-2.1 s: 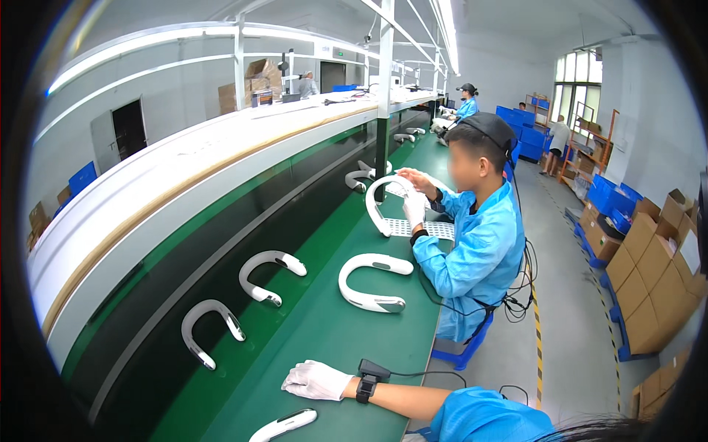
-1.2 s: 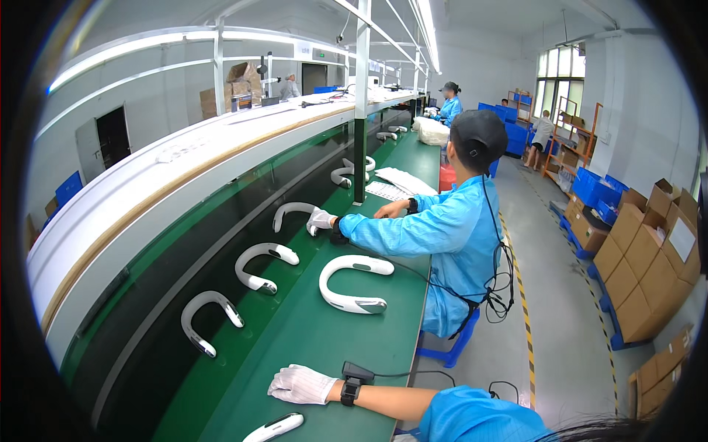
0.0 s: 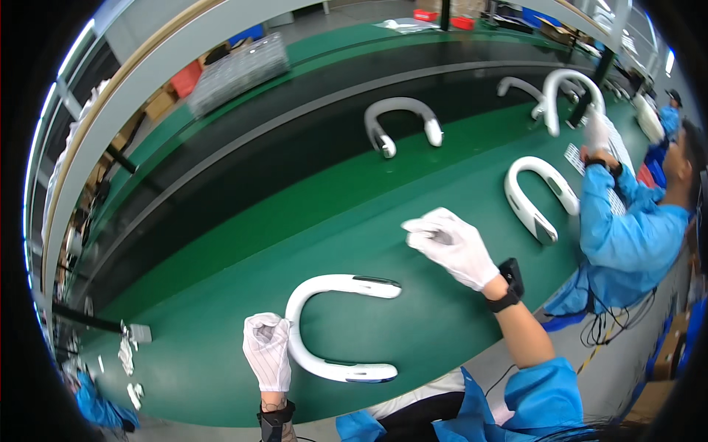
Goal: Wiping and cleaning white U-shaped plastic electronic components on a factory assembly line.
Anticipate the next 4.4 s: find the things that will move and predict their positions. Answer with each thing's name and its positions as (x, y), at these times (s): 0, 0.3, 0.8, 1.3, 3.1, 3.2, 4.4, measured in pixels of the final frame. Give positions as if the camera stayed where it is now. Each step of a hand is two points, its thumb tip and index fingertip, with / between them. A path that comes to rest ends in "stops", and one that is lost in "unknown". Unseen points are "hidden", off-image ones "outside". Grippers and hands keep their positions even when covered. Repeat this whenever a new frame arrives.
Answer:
white U-shaped neck fan: (294, 315) (280, 313) (274, 323) (281, 322) (335, 296) (325, 290) (311, 273)
small white wiping cloth: (440, 236) (410, 263) (333, 283) (338, 276) (340, 258) (340, 258) (374, 254)
left hand: (284, 324)/(273, 319) (283, 328)/(285, 318) (348, 373)/(339, 359) (385, 385)/(364, 363) (324, 293)/(324, 274) (289, 292)/(294, 279) (348, 264)/(368, 246)
right hand: (416, 245)/(409, 228) (393, 274)/(387, 258) (335, 295)/(325, 287) (332, 280)/(326, 275) (334, 270)/(335, 263) (339, 257)/(338, 260) (377, 252)/(369, 249)

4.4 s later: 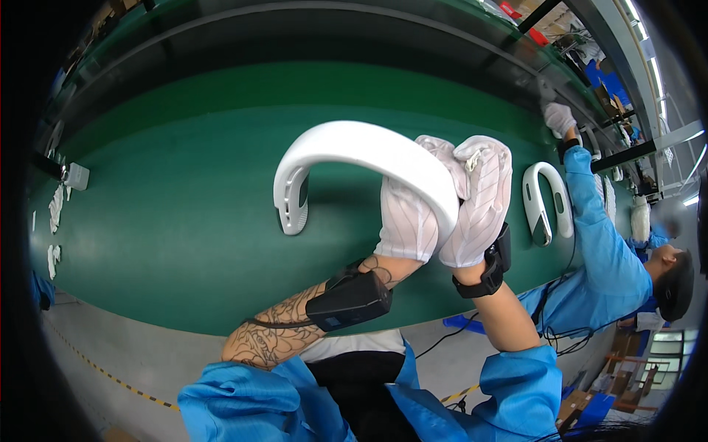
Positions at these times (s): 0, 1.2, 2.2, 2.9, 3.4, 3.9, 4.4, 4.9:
white U-shaped neck fan: (360, 144) (393, 132) (463, 135) (328, 144) (314, 183) (354, 199) (410, 288) (405, 277)
small white wiping cloth: (469, 157) (453, 157) hidden (380, 132) (395, 142) (413, 155) (438, 223) (450, 210)
left hand: (392, 160)/(417, 154) (440, 247)/(438, 195) (436, 281)/(426, 265) (310, 236)/(306, 210) (302, 212)/(290, 170) (331, 242)/(307, 197) (370, 313)/(357, 277) (370, 305)/(352, 270)
right hand: (480, 156)/(459, 150) (457, 151)/(444, 144) (441, 253)/(423, 225) (393, 128)/(370, 144) (354, 159)/(349, 135) (409, 167)/(387, 150) (430, 225)/(414, 222) (433, 230)/(424, 200)

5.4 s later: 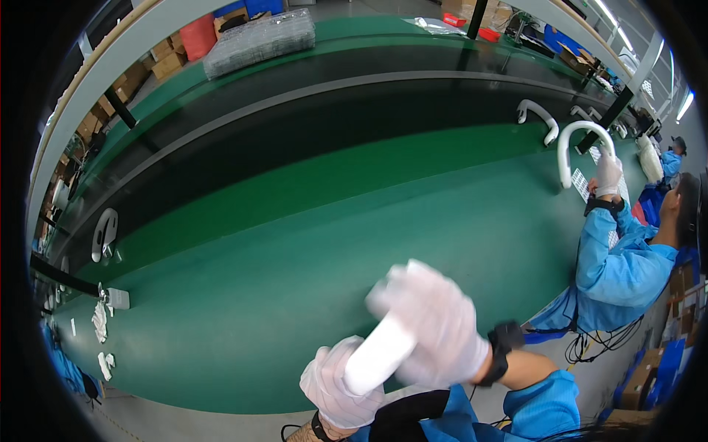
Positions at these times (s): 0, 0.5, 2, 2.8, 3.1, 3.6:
white U-shaped neck fan: (379, 351) (341, 309) (333, 345) (344, 331) (383, 296) (385, 292)
left hand: (382, 361)/(349, 346) (335, 345)/(303, 330) (328, 358)/(321, 348) (350, 367)/(328, 351) (347, 365)/(320, 335) (342, 364)/(305, 310)
right hand: (377, 355)/(370, 315) (408, 277)/(381, 279) (342, 335)/(332, 313) (302, 351)/(295, 319) (322, 319)/(328, 267) (305, 374)/(300, 347)

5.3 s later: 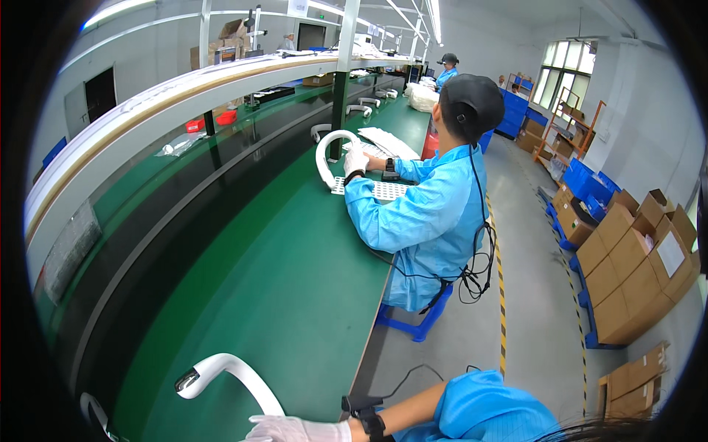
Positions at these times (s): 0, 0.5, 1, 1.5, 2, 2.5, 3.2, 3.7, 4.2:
white U-shaped neck fan: (257, 387) (250, 385) (261, 392) (206, 392) (206, 394) (213, 393) (195, 409) outside outside
left hand: (259, 439)/(253, 435) outside (245, 437)/(226, 421) (262, 427)/(253, 419) (231, 436)/(211, 426) (231, 439)/(208, 428) outside/(208, 436) outside outside
right hand: outside/(255, 437) (289, 430)/(262, 423) outside (274, 441)/(266, 434) (255, 406)/(261, 396) (290, 428)/(290, 418) (203, 374)/(201, 382) outside (190, 434)/(190, 432)

